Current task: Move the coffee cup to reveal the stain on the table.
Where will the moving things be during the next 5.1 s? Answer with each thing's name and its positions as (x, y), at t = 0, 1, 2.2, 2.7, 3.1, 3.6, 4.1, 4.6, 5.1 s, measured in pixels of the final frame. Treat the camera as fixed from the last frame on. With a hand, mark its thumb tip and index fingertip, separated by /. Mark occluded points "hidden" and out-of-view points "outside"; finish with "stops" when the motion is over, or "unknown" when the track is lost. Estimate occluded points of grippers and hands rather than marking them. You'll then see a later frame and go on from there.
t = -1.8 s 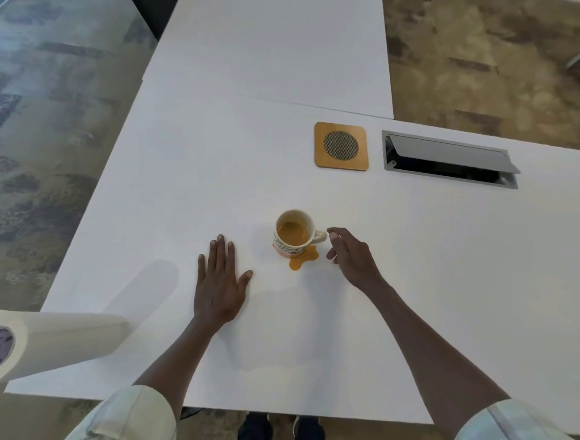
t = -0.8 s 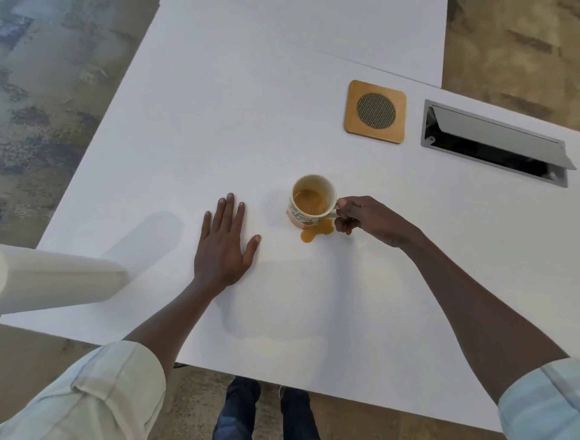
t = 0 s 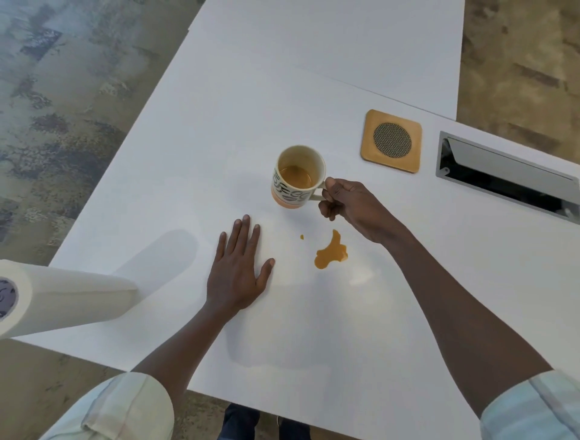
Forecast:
patterned cream coffee mug: (297, 177) (263, 162) stops
white paper towel roll: (59, 298) (59, 298) (59, 298) (61, 294) (55, 295) (65, 306) (52, 314) (65, 322) (74, 314)
white paper towel sheet: hidden hidden hidden hidden hidden (104, 299) (168, 305) (62, 312) (91, 337)
left hand: (268, 258)/(253, 226) (268, 258)/(253, 225) (138, 209)/(113, 181) outside outside outside/(18, 276) outside/(7, 275) outside/(46, 290) (17, 306)/(64, 284)
right hand: (326, 180)/(330, 202) (286, 165)/(287, 185) (228, 259)/(236, 279) (59, 304)/(70, 263) (45, 294)/(49, 243) (125, 249)/(128, 252) (227, 265)/(231, 262) (85, 303)/(63, 284) (71, 303)/(93, 307)

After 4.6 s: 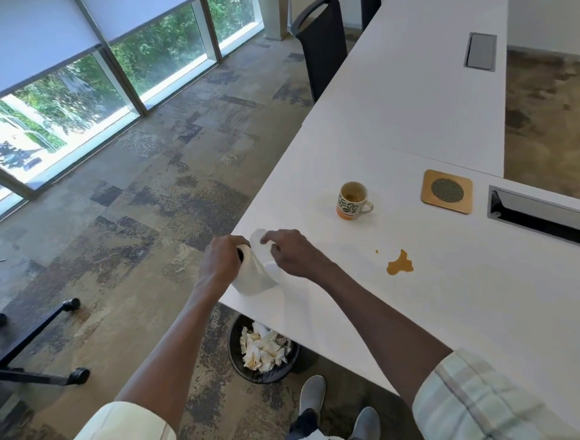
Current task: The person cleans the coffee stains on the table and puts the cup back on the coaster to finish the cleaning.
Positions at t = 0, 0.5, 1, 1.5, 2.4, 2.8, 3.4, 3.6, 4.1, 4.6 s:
white paper towel roll: (248, 269) (252, 267) (250, 262) (242, 262) (233, 262) (228, 259) (236, 258) (245, 259) (250, 256) (258, 261)
white paper towel sheet: (265, 252) (272, 270) (278, 266) (269, 264) (263, 264) (283, 281) (331, 286) (326, 276) (338, 269) (349, 246)
left hand: (231, 253)/(250, 246) (239, 251)/(257, 245) (233, 249)/(248, 243) (227, 246)/(237, 238) (213, 247)/(225, 238) (198, 245)/(212, 238) (208, 243)/(216, 239) (226, 243)/(237, 235) (237, 242)/(243, 229) (318, 248)/(301, 193)
right hand: (277, 248)/(265, 240) (268, 249)/(273, 255) (273, 245)/(284, 253) (275, 247)/(276, 252) (283, 249)/(281, 258) (312, 268)/(313, 273) (367, 278)/(368, 287) (356, 266)/(365, 276) (363, 252)/(377, 270) (379, 234)/(393, 254)

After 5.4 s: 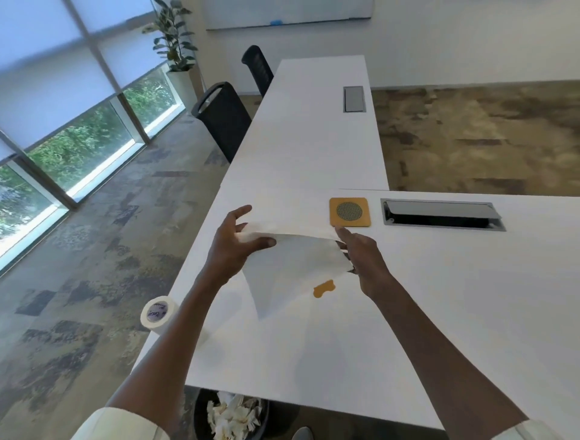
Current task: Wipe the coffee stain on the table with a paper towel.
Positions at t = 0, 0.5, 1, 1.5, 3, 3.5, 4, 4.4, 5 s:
white paper towel sheet: (290, 266) (297, 241) (324, 233) (337, 235) (358, 308) (342, 239) (308, 284) (311, 286) (314, 290)
left hand: (275, 242)/(251, 206) (281, 209)/(277, 186) (297, 226)/(297, 206) (292, 208)/(296, 200) (323, 287)/(324, 291) (280, 308)/(272, 298) (278, 311)/(263, 296) stops
right hand: (337, 225)/(335, 245) (343, 219)/(332, 227) (349, 222)/(346, 212) (377, 209)/(371, 195) (377, 290)/(371, 284) (357, 253)/(353, 243) (329, 314)/(309, 297) (305, 290)/(315, 269) (293, 295)/(291, 276)

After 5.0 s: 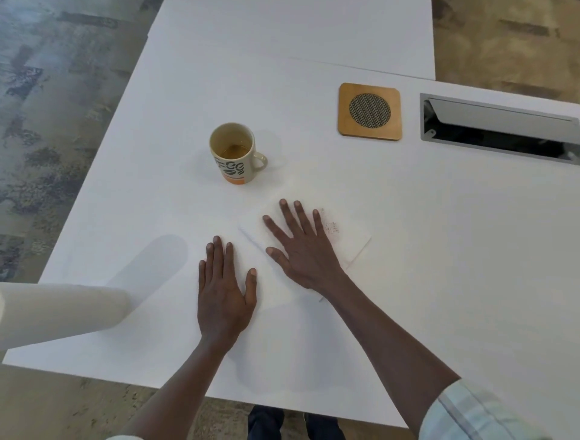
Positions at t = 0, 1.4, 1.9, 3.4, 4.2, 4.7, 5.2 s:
white paper towel sheet: (306, 240) (318, 233) (313, 234) (345, 215) (330, 205) (318, 223) (322, 217)
right hand: (272, 247)/(271, 216) (320, 232)/(310, 204) (306, 237)/(307, 219) (329, 224)/(334, 204) (345, 196)/(346, 194) (324, 251)/(328, 240) (332, 240)/(328, 219)

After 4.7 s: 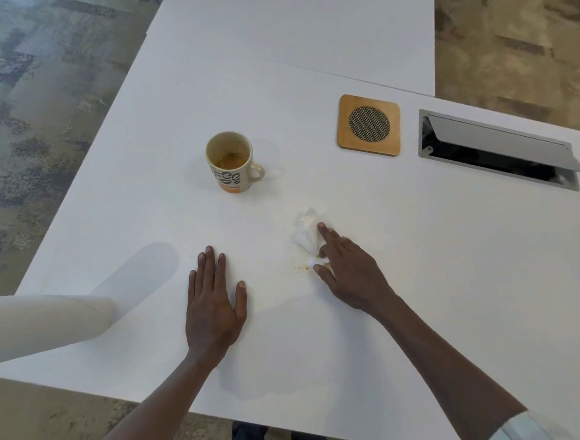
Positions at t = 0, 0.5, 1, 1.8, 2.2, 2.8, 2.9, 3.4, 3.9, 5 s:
white paper towel sheet: (313, 236) (317, 229) (345, 226) (335, 187) (232, 235) (370, 216) (318, 221) (349, 187) (265, 192) (348, 263)
left hand: (238, 284)/(216, 256) (238, 283)/(217, 255) (234, 282)/(217, 256) (227, 285)/(213, 257) (230, 284)/(207, 255) (230, 282)/(205, 256) (231, 283)/(205, 257) (231, 282)/(208, 256) (232, 282)/(210, 255) (254, 244)/(239, 218)
right hand: (317, 265)/(322, 254) (326, 254)/(323, 232) (352, 249)/(349, 227) (343, 216)/(340, 188) (250, 264)/(228, 241) (378, 254)/(365, 222) (333, 256)/(315, 226) (360, 220)/(346, 189) (279, 225)/(262, 196) (365, 310)/(343, 273)

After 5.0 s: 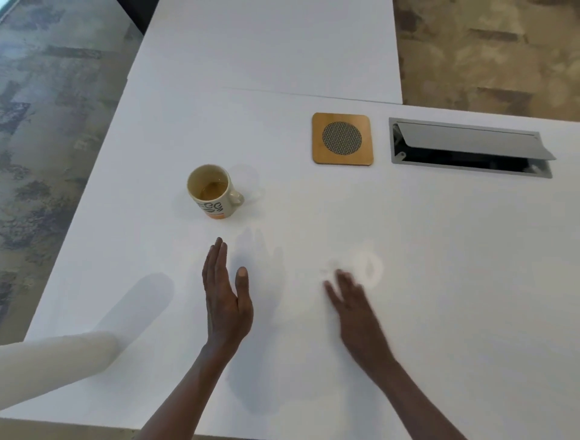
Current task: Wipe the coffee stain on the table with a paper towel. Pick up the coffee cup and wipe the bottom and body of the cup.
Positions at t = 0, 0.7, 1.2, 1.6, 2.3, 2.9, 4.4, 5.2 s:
patterned cream coffee mug: (211, 191) (211, 191) (213, 191) (210, 193) (170, 201) (147, 197) (111, 192) (121, 178)
white paper towel sheet: (333, 274) (267, 260) (281, 263) (292, 257) (264, 243) (250, 209) (194, 236) (214, 191)
left hand: (239, 268)/(224, 244) (245, 217)/(236, 214) (240, 192)/(251, 192) (234, 203)/(241, 201) (190, 221)/(200, 219) (153, 223)/(171, 223) (111, 214)/(135, 213) (119, 202)/(141, 200)
right hand: (354, 318)/(330, 283) (265, 288)/(245, 264) (309, 291)/(278, 267) (312, 261)/(298, 245) (281, 271)/(279, 254) (267, 219)/(253, 204) (204, 260)/(198, 235) (209, 219)/(223, 188)

